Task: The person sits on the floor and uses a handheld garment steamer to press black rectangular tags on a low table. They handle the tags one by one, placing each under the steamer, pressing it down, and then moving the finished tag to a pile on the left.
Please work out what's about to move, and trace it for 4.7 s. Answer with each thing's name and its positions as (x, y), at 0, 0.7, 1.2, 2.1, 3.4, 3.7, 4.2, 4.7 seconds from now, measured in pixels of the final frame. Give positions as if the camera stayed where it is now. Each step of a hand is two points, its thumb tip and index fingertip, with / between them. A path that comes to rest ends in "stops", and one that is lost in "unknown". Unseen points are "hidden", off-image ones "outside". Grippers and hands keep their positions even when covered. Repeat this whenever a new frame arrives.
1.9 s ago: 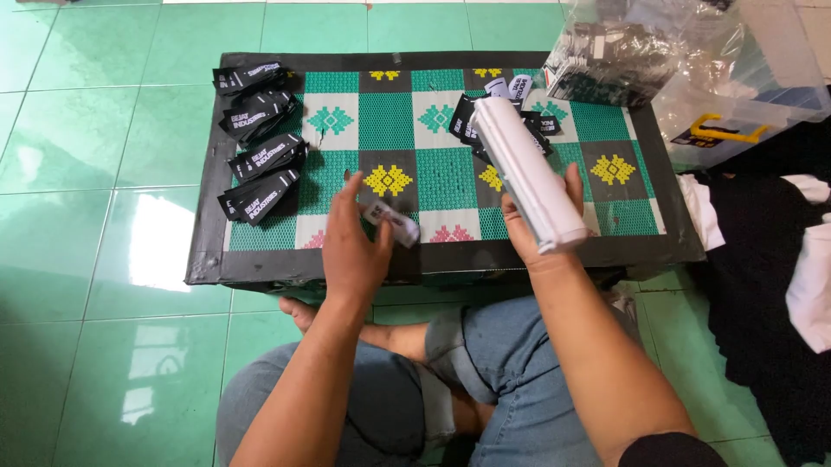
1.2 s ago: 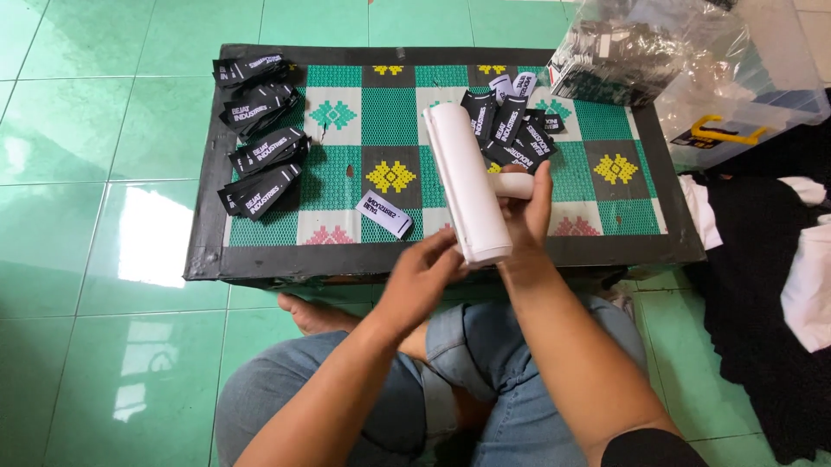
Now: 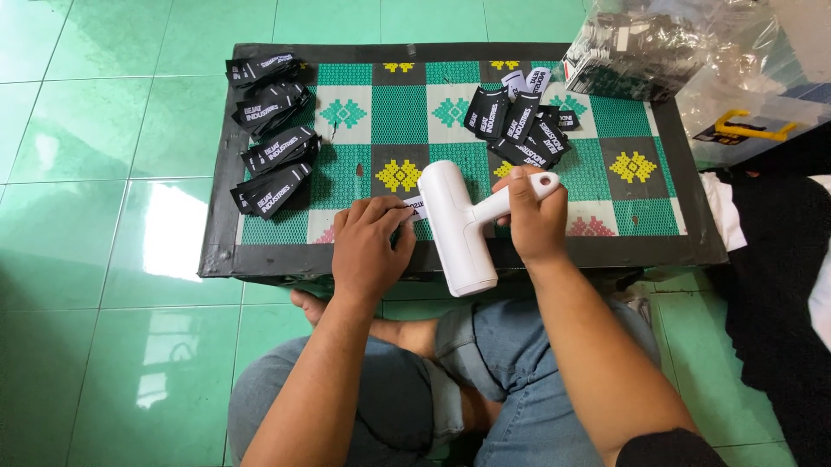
white handheld roller-shaped steamer: (462, 224) (465, 216) (452, 215) (446, 221) (451, 219) (453, 216) stops
right hand: (516, 170)/(496, 192) (484, 177)/(479, 195) (471, 177)/(471, 195) (473, 169)/(455, 195) (486, 168)/(463, 191) (486, 164)/(464, 189) (484, 170)/(464, 193) (489, 165)/(466, 190)

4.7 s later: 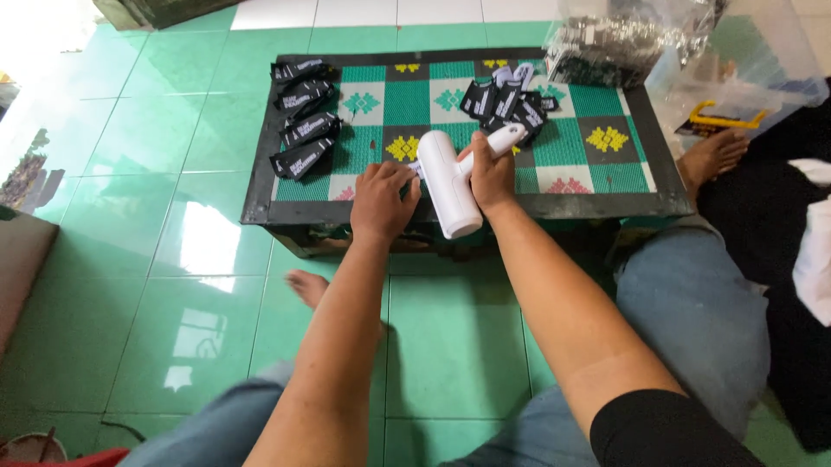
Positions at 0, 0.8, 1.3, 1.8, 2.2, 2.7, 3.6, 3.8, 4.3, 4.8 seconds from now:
white handheld roller-shaped steamer: (453, 182) (456, 186) (468, 202) (472, 222) (481, 197) (483, 209) (485, 211) (501, 209) (494, 206) (493, 206)
black tag with white back: (412, 171) hidden hidden hidden (443, 189) (444, 197) (441, 189) stops
low table with green checkered top: (461, 136) (459, 137) (460, 143) (463, 147) (473, 121) stops
left hand: (416, 181)/(412, 177) (411, 224)/(428, 180) (425, 242)/(435, 199) (413, 255)/(440, 215) (432, 248)/(446, 195) (437, 250)/(443, 199) (437, 248)/(445, 195) (438, 244)/(446, 193) stops
right hand: (476, 136)/(460, 160) (486, 146)/(467, 169) (497, 163)/(475, 184) (503, 191)/(485, 210) (530, 162)/(499, 180) (511, 172)/(493, 192) (506, 173)/(490, 194) (528, 172)/(515, 193) (519, 169)/(505, 188) (517, 168)/(504, 185)

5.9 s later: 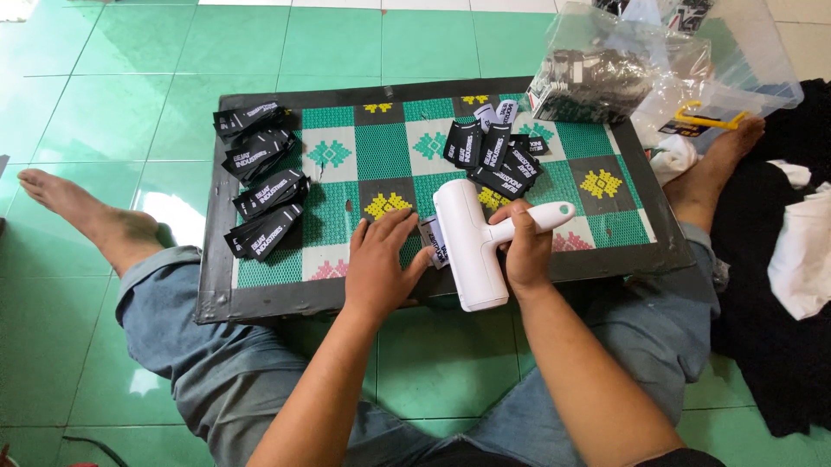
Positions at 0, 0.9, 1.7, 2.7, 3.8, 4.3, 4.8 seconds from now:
white handheld roller-shaped steamer: (475, 243) (462, 246) (467, 246) (467, 250) (473, 238) (472, 237) (460, 250)
black tag with white back: (434, 241) (423, 237) (429, 242) (429, 243) (415, 249) (415, 215) (411, 229)
left hand: (430, 247)/(417, 218) (429, 254)/(419, 225) (426, 252)/(417, 223) (427, 253)/(416, 224) (409, 247)/(405, 224) (414, 249)/(410, 231) (417, 249)/(415, 241)
right hand: (515, 208)/(494, 223) (490, 206)/(476, 225) (496, 207)/(482, 227) (496, 210)/(483, 231) (525, 198)/(492, 217) (523, 197)/(491, 216) (487, 201)/(471, 226)

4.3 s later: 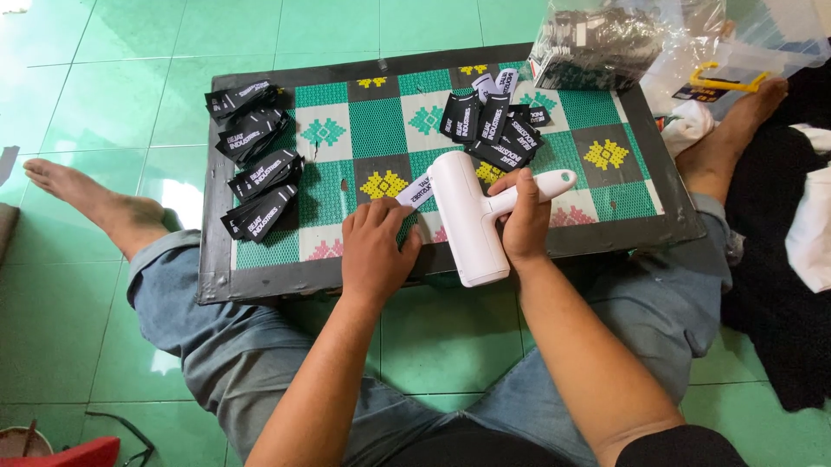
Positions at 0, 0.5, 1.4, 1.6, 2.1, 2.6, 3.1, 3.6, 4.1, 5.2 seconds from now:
white handheld roller-shaped steamer: (473, 217) (461, 230) (475, 227) (470, 233) (474, 229) (489, 226) (480, 230) (460, 236) (489, 228) (498, 217)
black tag with white back: (414, 195) (410, 209) (420, 206) (414, 207) (414, 209) (423, 207) (418, 209) (407, 208) (425, 213) (358, 266)
left hand: (414, 230)/(410, 212) (417, 230)/(415, 222) (417, 226)/(416, 221) (418, 226)/(416, 221) (415, 225)/(415, 224) (415, 226)/(414, 224) (414, 228)/(414, 225) (414, 228)/(413, 225) (418, 229)/(413, 230) (369, 279)/(379, 277)
right hand: (525, 173)/(493, 194) (488, 178)/(472, 205) (502, 180)/(490, 204) (499, 185)/(485, 207) (498, 178)/(488, 203) (512, 183)/(501, 203) (507, 186)/(495, 205) (484, 191)/(472, 210) (523, 181)/(505, 202) (561, 168)/(517, 194)

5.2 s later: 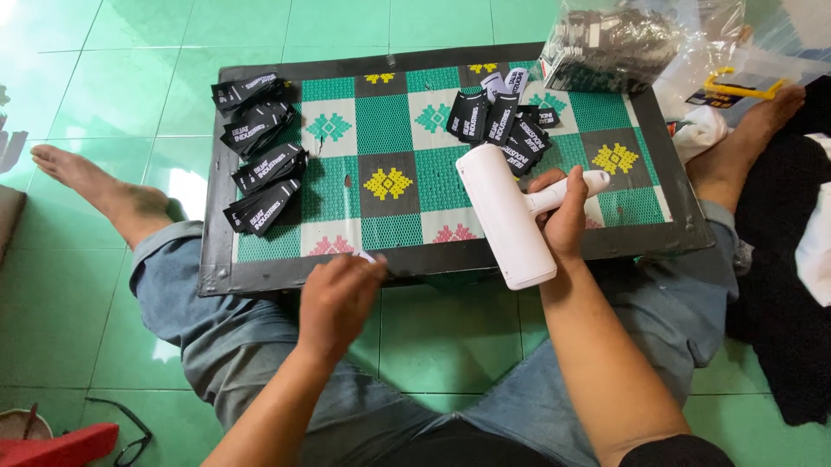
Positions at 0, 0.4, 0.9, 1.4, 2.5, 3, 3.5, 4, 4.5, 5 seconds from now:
white handheld roller-shaped steamer: (510, 214) (510, 216) (521, 210) (535, 210) (506, 220) (507, 223) (485, 228) (504, 228) (476, 239) (490, 238)
black tag with white back: (367, 258) (309, 243) (296, 243) stops
black tag with white lettering: hidden hidden hidden (472, 116) (418, 241) (425, 224) (437, 213) (448, 215) (430, 215) (438, 215)
left hand: (377, 272)/(387, 270) (295, 257)/(282, 238) (381, 245)/(381, 241) (482, 132)/(466, 118) (406, 226)/(402, 221) (418, 254)/(418, 238) (438, 249)/(442, 228) (435, 243)/(437, 226) stops
right hand: (578, 165)/(531, 191) (576, 168)/(534, 192) (596, 171)/(544, 192) (607, 170)/(557, 190) (571, 173)/(532, 194) (571, 178)/(531, 198) (525, 187)/(504, 205) (546, 186)/(528, 206) (510, 200)/(494, 219) (529, 194)/(509, 214)

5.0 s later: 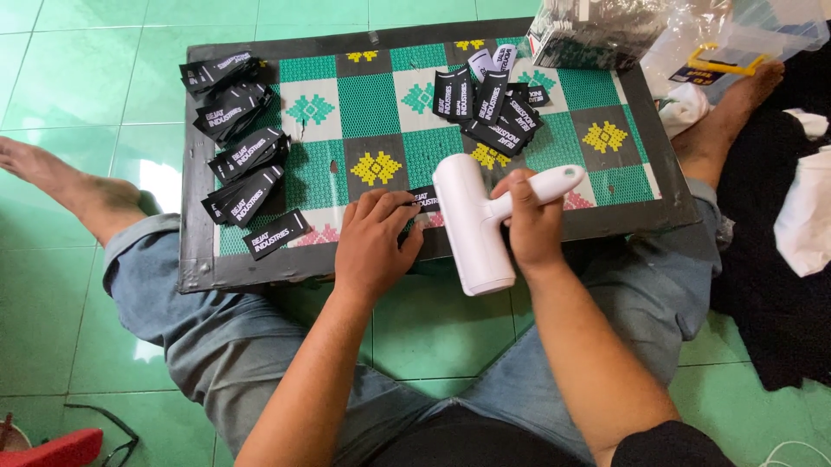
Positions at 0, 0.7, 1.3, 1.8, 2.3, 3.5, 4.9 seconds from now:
white handheld roller-shaped steamer: (478, 222) (504, 207) (478, 221) (461, 231) (466, 228) (497, 227) (517, 214)
black tag with white lettering: (425, 200) (434, 196) (424, 199) (413, 199) (416, 199) (428, 201) (402, 189)
right hand: (517, 175)/(497, 197) (552, 166)/(531, 187) (511, 178)/(496, 199) (493, 191)/(476, 209) (504, 187)/(486, 207) (532, 183)/(513, 204) (575, 172)/(545, 190)

